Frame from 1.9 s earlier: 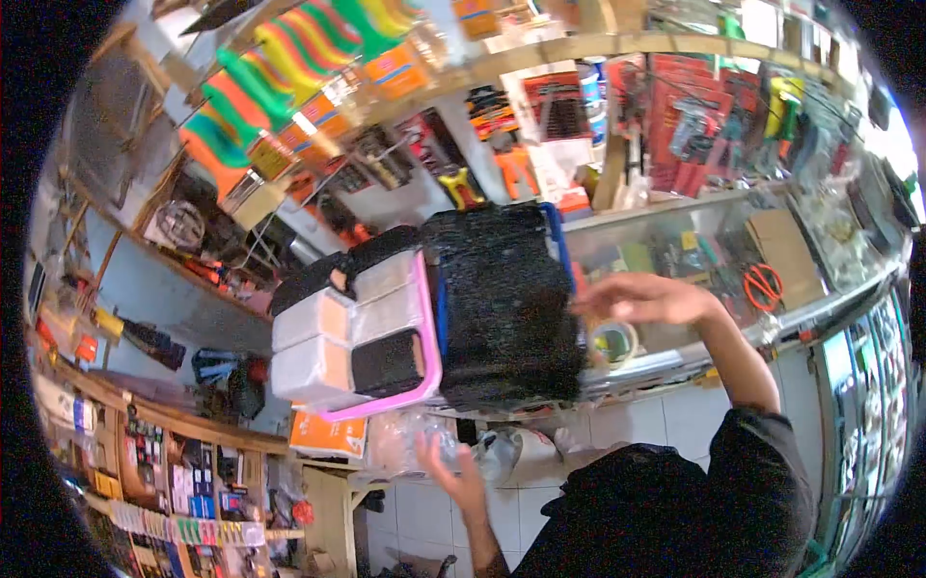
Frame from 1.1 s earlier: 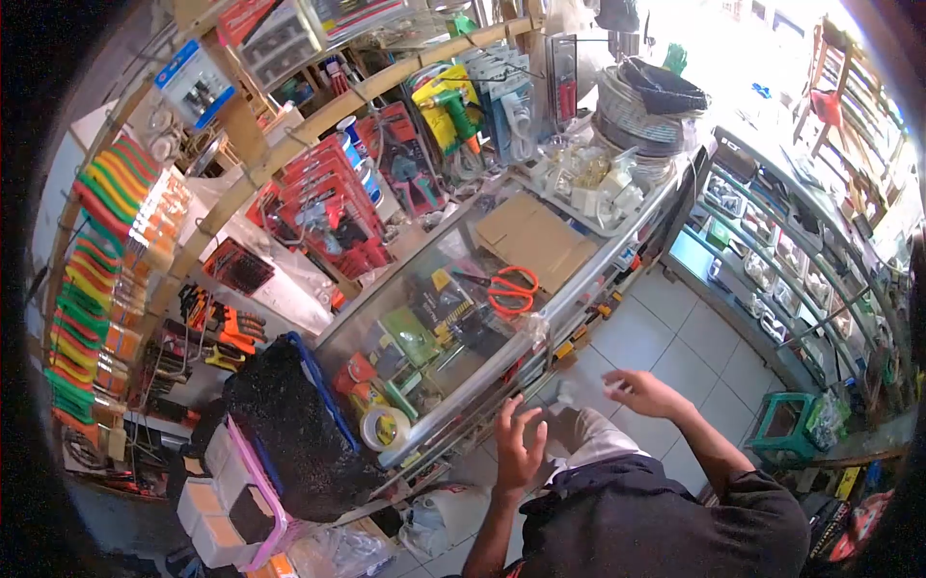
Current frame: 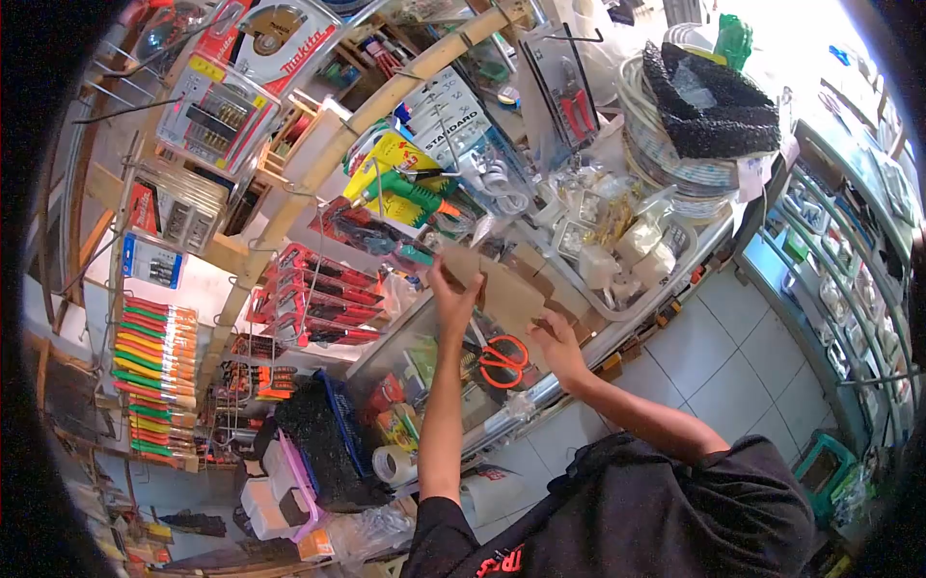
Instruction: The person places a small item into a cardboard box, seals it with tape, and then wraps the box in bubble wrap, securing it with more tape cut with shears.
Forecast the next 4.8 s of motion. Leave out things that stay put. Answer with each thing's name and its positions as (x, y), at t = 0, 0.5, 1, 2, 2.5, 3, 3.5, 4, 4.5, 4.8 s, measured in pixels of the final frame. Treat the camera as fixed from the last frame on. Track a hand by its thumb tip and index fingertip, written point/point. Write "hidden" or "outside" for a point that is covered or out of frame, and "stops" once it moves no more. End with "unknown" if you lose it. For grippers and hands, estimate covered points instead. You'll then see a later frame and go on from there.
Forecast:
small brown cardboard box: (496, 290) (469, 345) (507, 415) (448, 477) (445, 473) (452, 462) (465, 455) (463, 451) (455, 450) (444, 449)
left hand: (480, 276)/(443, 255) (494, 377)/(415, 344) (505, 448)/(489, 427) (427, 501)/(411, 452) (422, 496)/(418, 456) (433, 487)/(424, 446) (450, 485)/(433, 441) (454, 487)/(430, 442) (445, 484)/(424, 446) (430, 479)/(412, 446)
right hand: (530, 327)/(528, 312) (520, 339)/(512, 307) (532, 434)/(534, 408) (452, 472)/(450, 459) (454, 469)/(466, 447) (467, 478)/(479, 452) (485, 464)/(495, 442) (485, 456)/(495, 437) (472, 455)/(481, 434) (457, 454)/(465, 429)

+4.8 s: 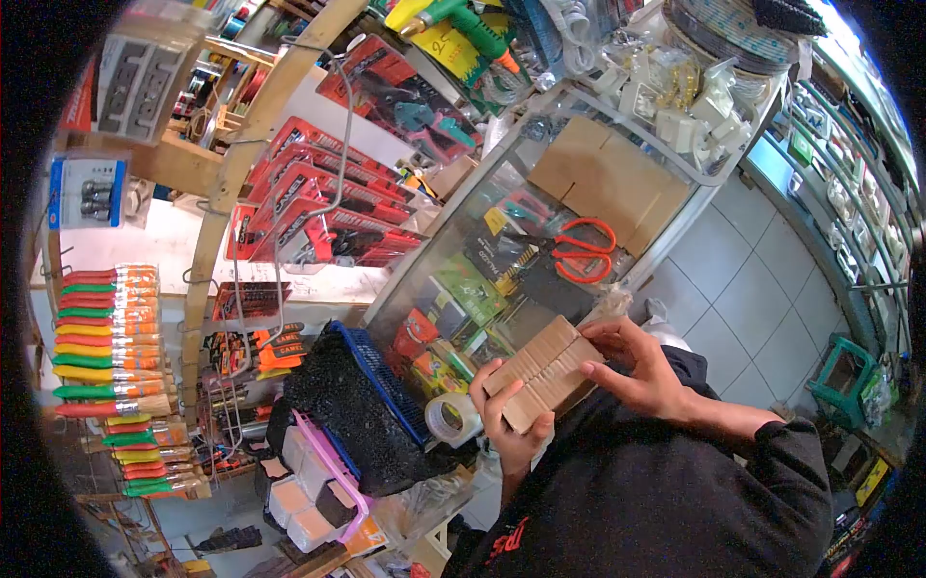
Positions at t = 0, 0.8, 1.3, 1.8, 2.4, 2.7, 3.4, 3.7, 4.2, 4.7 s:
small brown cardboard box: (544, 374) (515, 378) (505, 373) (492, 373) (481, 354) (477, 346) (460, 334) (463, 323) (520, 351) (554, 379)
left hand: (556, 419)/(514, 379) (537, 405)/(505, 388) (533, 396)/(501, 381) (450, 398)/(474, 363) (506, 398)/(485, 361) (510, 387)/(477, 358) (472, 378)/(434, 359) (469, 353)/(437, 328) (499, 380)/(501, 359) (543, 407)/(532, 389)
right hand: (586, 371)/(584, 335) (532, 361)/(532, 329) (533, 360)/(533, 335) (538, 421)/(525, 393) (479, 431)/(479, 334) (472, 400)/(460, 334) (499, 379)/(498, 312) (547, 382)/(546, 342) (555, 343)/(545, 303) (584, 371)/(562, 313)

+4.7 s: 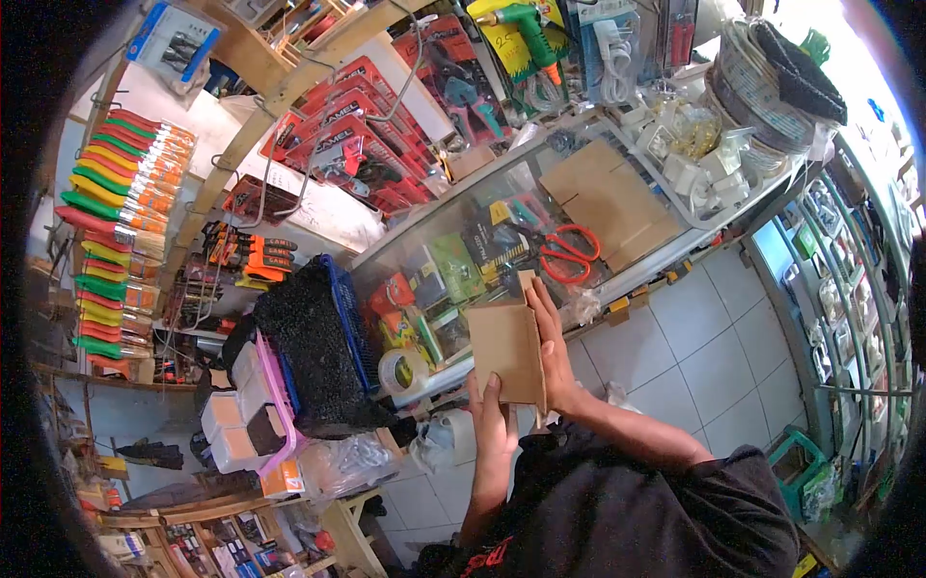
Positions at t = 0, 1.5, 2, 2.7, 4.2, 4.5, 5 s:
small brown cardboard box: (509, 351) (453, 289) stops
roll of clear tape: (404, 373) (404, 373) (418, 366) (535, 414) (554, 465) stops
left hand: (492, 376)/(487, 360) (420, 332)/(383, 311) (426, 388)/(409, 381) (501, 448)/(476, 405) (534, 434)/(523, 434) (532, 439)/(526, 437) (529, 437)/(526, 418)
right hand: (539, 342)/(533, 288) (572, 368)/(554, 372) (549, 384)/(538, 382) (540, 464)/(539, 441) (548, 483)/(552, 476) (553, 486)/(552, 479) (556, 491)/(555, 475)

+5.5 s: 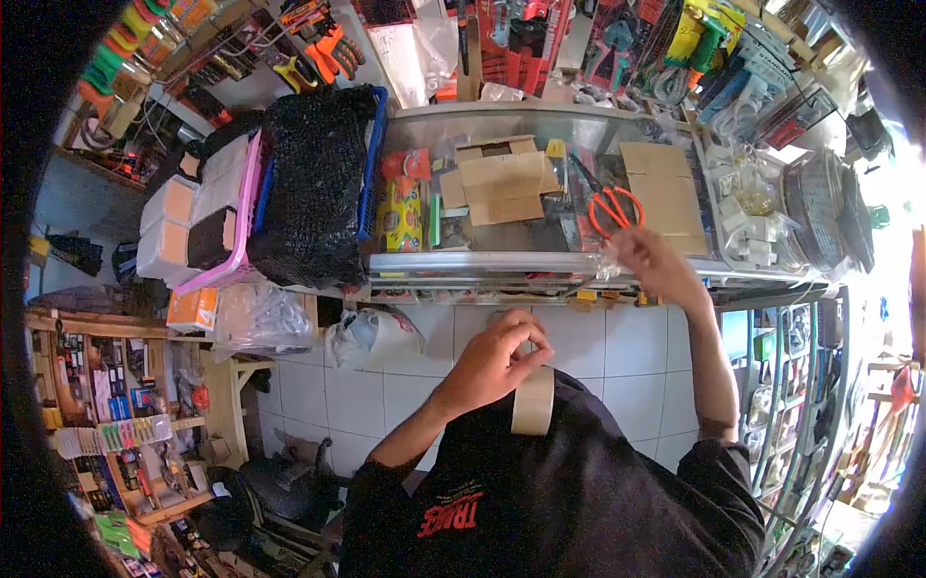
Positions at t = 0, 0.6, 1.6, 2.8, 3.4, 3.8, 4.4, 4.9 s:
roll of clear tape: (532, 400) (533, 422) (585, 491) (603, 486) (593, 471) (563, 427) (469, 289) (413, 204)
orange-handled shears: (608, 201) (603, 197) (651, 478) (659, 474) (650, 458) (649, 407) (632, 215) (628, 200)
left hand: (547, 357)/(542, 349) (544, 367)/(537, 362) (601, 452)/(594, 443) (617, 445)/(610, 437) (608, 416)/(605, 409) (574, 414)/(552, 333) (491, 316)/(456, 238) (441, 238)/(439, 174)
right hand: (614, 256)/(616, 246) (603, 200)/(612, 179) (642, 508)/(647, 460) (641, 496)/(655, 454) (641, 470)/(649, 442) (642, 420)/(650, 387) (631, 224)/(644, 204) (629, 216)/(634, 188)

